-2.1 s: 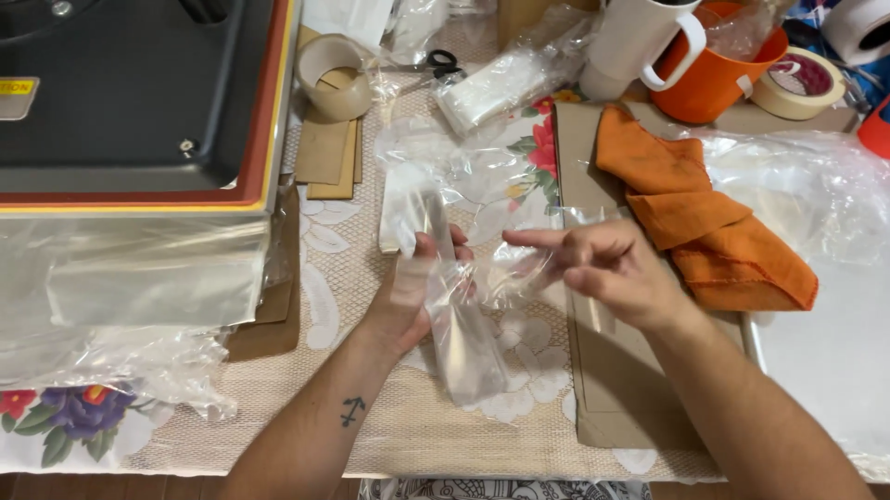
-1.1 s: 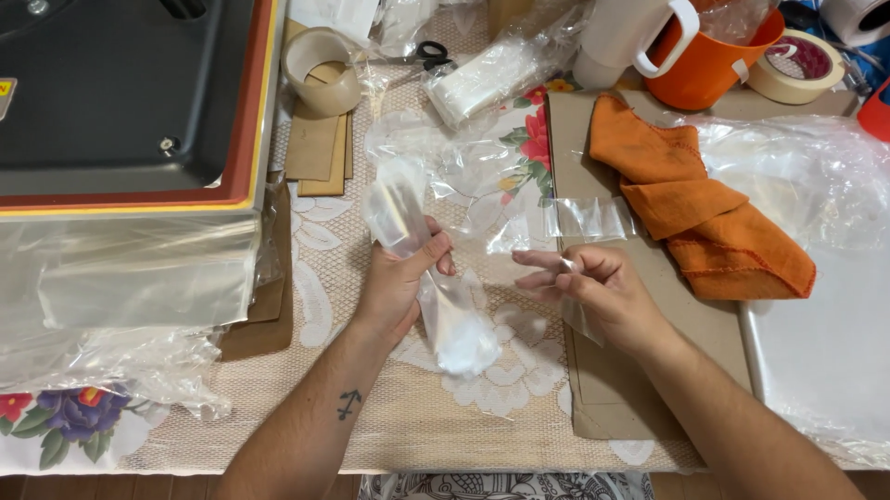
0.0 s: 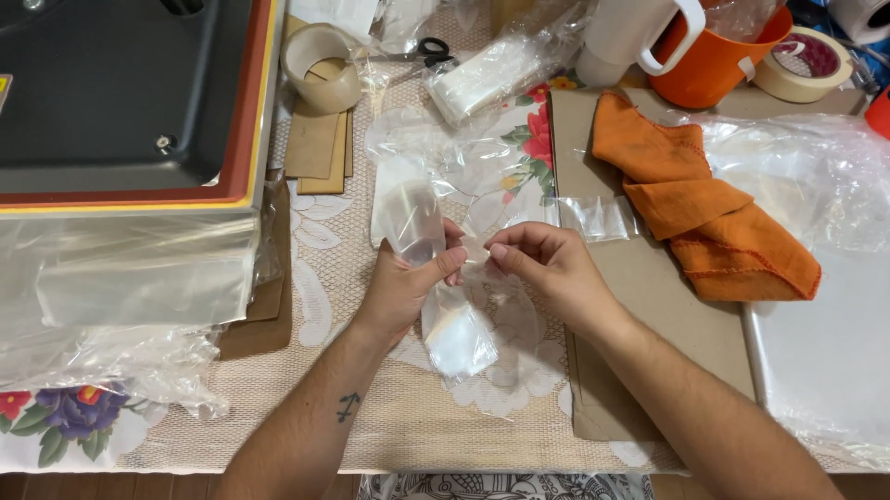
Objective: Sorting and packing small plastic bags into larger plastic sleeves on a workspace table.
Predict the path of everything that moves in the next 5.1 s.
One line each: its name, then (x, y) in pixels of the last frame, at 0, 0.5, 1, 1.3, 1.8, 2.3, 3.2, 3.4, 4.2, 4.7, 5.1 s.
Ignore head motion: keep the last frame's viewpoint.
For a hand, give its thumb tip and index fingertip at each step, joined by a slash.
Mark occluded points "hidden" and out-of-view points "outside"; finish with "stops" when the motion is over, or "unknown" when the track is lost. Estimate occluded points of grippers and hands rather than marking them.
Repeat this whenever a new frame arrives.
stack of long clear plastic bags: (437, 278) (435, 277) (432, 274) (441, 294) (444, 291) (433, 281) (431, 276) (431, 279) (435, 294) (410, 269) (325, 257)
single clear plastic bag: (494, 294) (483, 287) (499, 302) (451, 294) hidden hidden hidden hidden hidden hidden hidden
creased clear plastic bag: (590, 218) (590, 218) (590, 218) (590, 218) (590, 218) (590, 218) (529, 222) (520, 207) (435, 270) hidden hidden
left hand: (468, 252)/(460, 235) (464, 249)/(457, 234) (455, 243)/(449, 231) (388, 211)/(460, 227) (447, 235)/(455, 224) (409, 214)/(436, 206) (430, 225)/(443, 220) (427, 221)/(445, 221) (418, 218)/(440, 222) (362, 201)/(402, 197) (263, 186)/(296, 176)
right hand: (490, 251)/(483, 247) (483, 253)/(488, 231) (486, 265)/(474, 255) (452, 290)/(443, 231) (435, 295)/(437, 217) (463, 329)/(476, 228) (552, 211)/(545, 197) (531, 220)/(545, 170) (441, 222)/(446, 198) (463, 311)/(479, 247) (637, 225)/(643, 177)

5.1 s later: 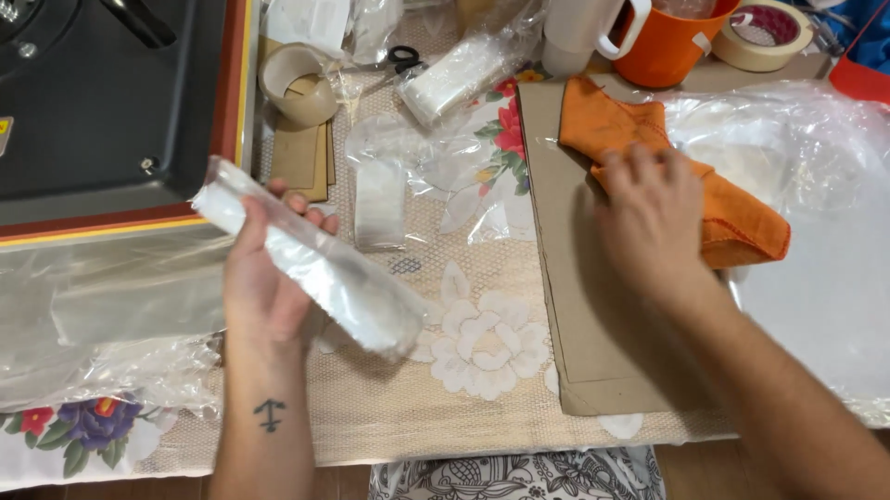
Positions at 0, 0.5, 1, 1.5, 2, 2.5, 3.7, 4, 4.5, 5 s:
stack of long clear plastic bags: (313, 261) (285, 294) (417, 235) (508, 270) (485, 277) (484, 276) (486, 275) (484, 277) (482, 280) (482, 270)
orange cloth: (667, 178) (536, 188) (335, 231) stops
small folded bunch of clear bags: hidden (619, 142) (619, 142) (619, 142) (607, 145) (573, 139) (564, 163) (570, 164) (538, 208) (508, 223)
left hand: (249, 199)/(279, 187) (228, 216)/(253, 209) (401, 154)/(414, 158) (485, 182)/(526, 193) (479, 201)/(511, 218) (477, 198)/(510, 216) (479, 200)/(511, 216) (476, 199)/(512, 215) (503, 220)/(513, 218) (505, 222)/(496, 205)
right hand: (610, 207)/(609, 160) (598, 264)/(564, 253) (474, 233)/(438, 236) (528, 267)/(526, 284) (622, 175)/(625, 121) (579, 154)/(584, 147) (580, 191)/(570, 160) (581, 192)/(581, 165) (524, 258)/(523, 258) (514, 273)/(527, 264)

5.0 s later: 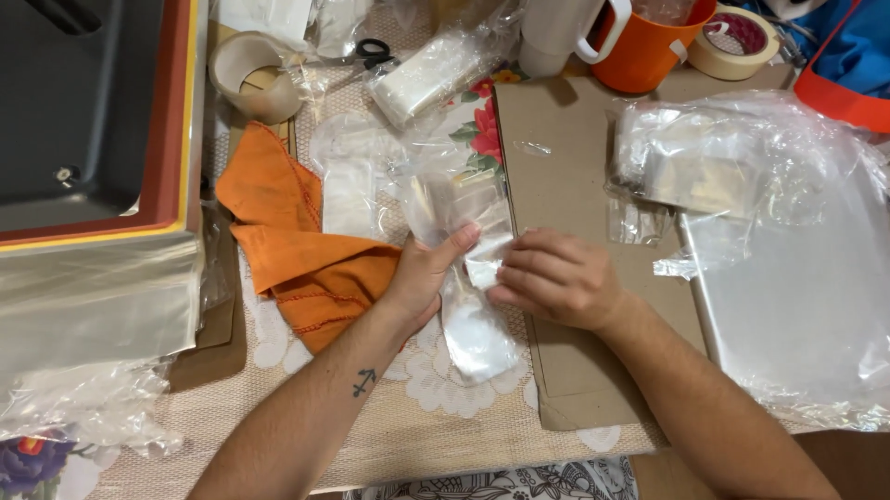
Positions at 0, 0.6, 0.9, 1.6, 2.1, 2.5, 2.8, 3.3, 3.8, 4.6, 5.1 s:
stack of long clear plastic bags: (456, 281) (452, 277) (450, 274) (464, 280) (456, 283) (457, 276) (442, 268) (451, 276) (449, 275) (458, 278) (449, 268)
small folded bunch of clear bags: (484, 236) (483, 226) (471, 219) (489, 225) (526, 237) (526, 237) (526, 237) (513, 238) stops
single clear plastic bag: hidden hidden (502, 262) (632, 316) (461, 268) (460, 269) hidden hidden hidden hidden hidden
single clear plastic bag: hidden hidden hidden hidden hidden hidden hidden hidden (502, 256) (469, 288) hidden
left hand: (480, 230)/(470, 211) (482, 232)/(471, 211) (465, 215)/(457, 200) (489, 237)/(487, 236) (409, 191)/(472, 204) (444, 206)/(456, 216) (411, 195)/(452, 197) (455, 212)/(466, 203) (436, 199)/(465, 211) (446, 211)/(474, 208) (434, 203)/(457, 202)
right hand: (490, 287)/(503, 276) (510, 236)/(515, 227) (526, 250)/(513, 260) (637, 227)/(629, 231) (454, 212)/(453, 222) (467, 202)/(455, 204) (464, 300)/(490, 246) (501, 225)/(518, 222) (493, 211)/(499, 235) (451, 259)/(450, 270) (541, 293)/(536, 276)

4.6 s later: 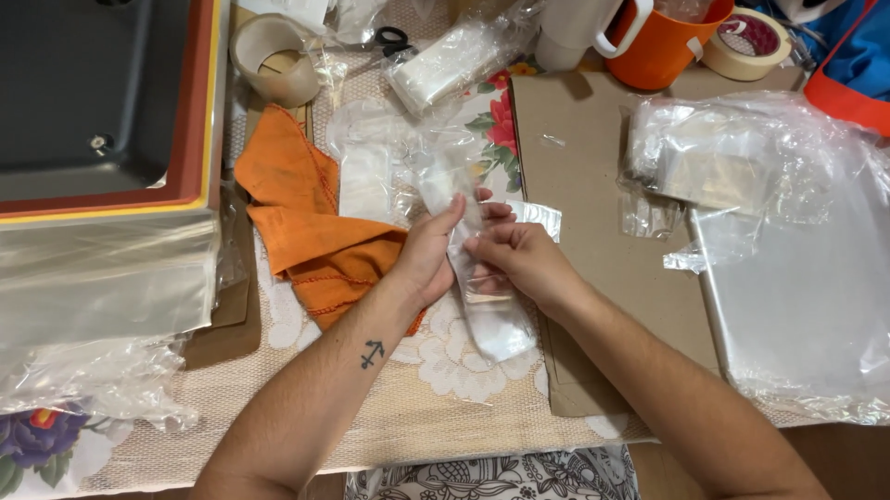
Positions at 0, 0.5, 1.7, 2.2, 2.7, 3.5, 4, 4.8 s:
small folded bunch of clear bags: (538, 222) (538, 222) (528, 215) (523, 230) (508, 202) (521, 195) (523, 193) (509, 196)
left hand: (463, 194)/(490, 193) (452, 186)/(475, 186) (477, 199)/(490, 194) (484, 203)/(490, 195) (510, 217)/(505, 211) (495, 214)/(492, 216) (492, 217)/(491, 215) (490, 208)/(488, 207)
right hand: (467, 241)/(465, 253) (556, 276)/(550, 261) (523, 239)/(519, 213) (518, 242)/(507, 217) (518, 192)/(504, 193) (542, 205)/(533, 198) (569, 174)/(565, 175) (519, 224)/(503, 205)

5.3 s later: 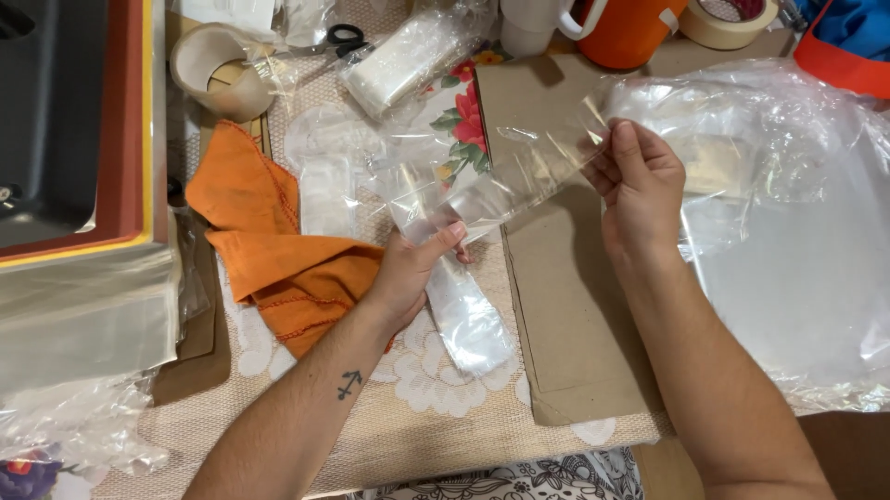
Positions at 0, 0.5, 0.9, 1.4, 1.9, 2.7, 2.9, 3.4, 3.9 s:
stack of long clear plastic bags: (445, 271) (442, 269) (423, 273) (432, 276) (430, 274) (415, 262) (398, 253) stops
single clear plastic bag: (542, 169) (678, 70) (468, 285) (459, 272) (480, 285) (435, 284) hidden hidden hidden
single clear plastic bag: hidden hidden hidden hidden hidden hidden hidden (493, 237) (509, 221)
left hand: (461, 225)/(459, 226) (426, 201)/(449, 219) (398, 211)/(459, 228) (446, 216)/(465, 214) (422, 207)/(445, 183) (373, 183)/(415, 177) (362, 177)/(403, 175) (377, 183)/(406, 176) (387, 189)/(414, 184)
right hand: (622, 126)/(614, 127) (741, 61)/(746, 75) (495, 232)/(482, 236) (451, 200)/(448, 208) (492, 250)/(481, 194) (439, 289)/(474, 206) (480, 319)/(478, 259) (489, 237)/(498, 218) (554, 188)/(550, 178)

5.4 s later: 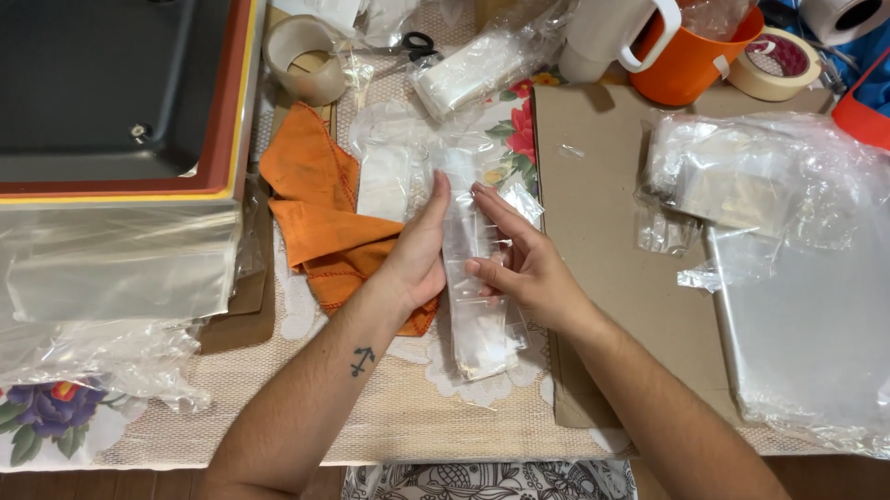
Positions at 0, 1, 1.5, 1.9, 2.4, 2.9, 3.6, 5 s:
stack of long clear plastic bags: (470, 267) (457, 252) (462, 260) (525, 301) (535, 304) (519, 321) (452, 281) (417, 280)
orange cloth: (330, 218) (330, 218) (330, 218) (330, 218) (330, 218) (330, 218) (322, 232) (307, 218)
left hand: (445, 169)/(486, 182) (451, 177)/(480, 174) (434, 185)/(461, 175) (501, 281)/(550, 241) (517, 297)/(554, 252) (489, 292)/(564, 312) (381, 262)/(361, 255) (412, 234)/(435, 222)
right hand: (467, 265)/(478, 193) (495, 276)/(516, 200) (490, 291)/(488, 302) (513, 292)/(509, 293) (555, 243)/(515, 273) (513, 339)/(486, 301) (454, 291)/(444, 285) (448, 332)/(429, 319)

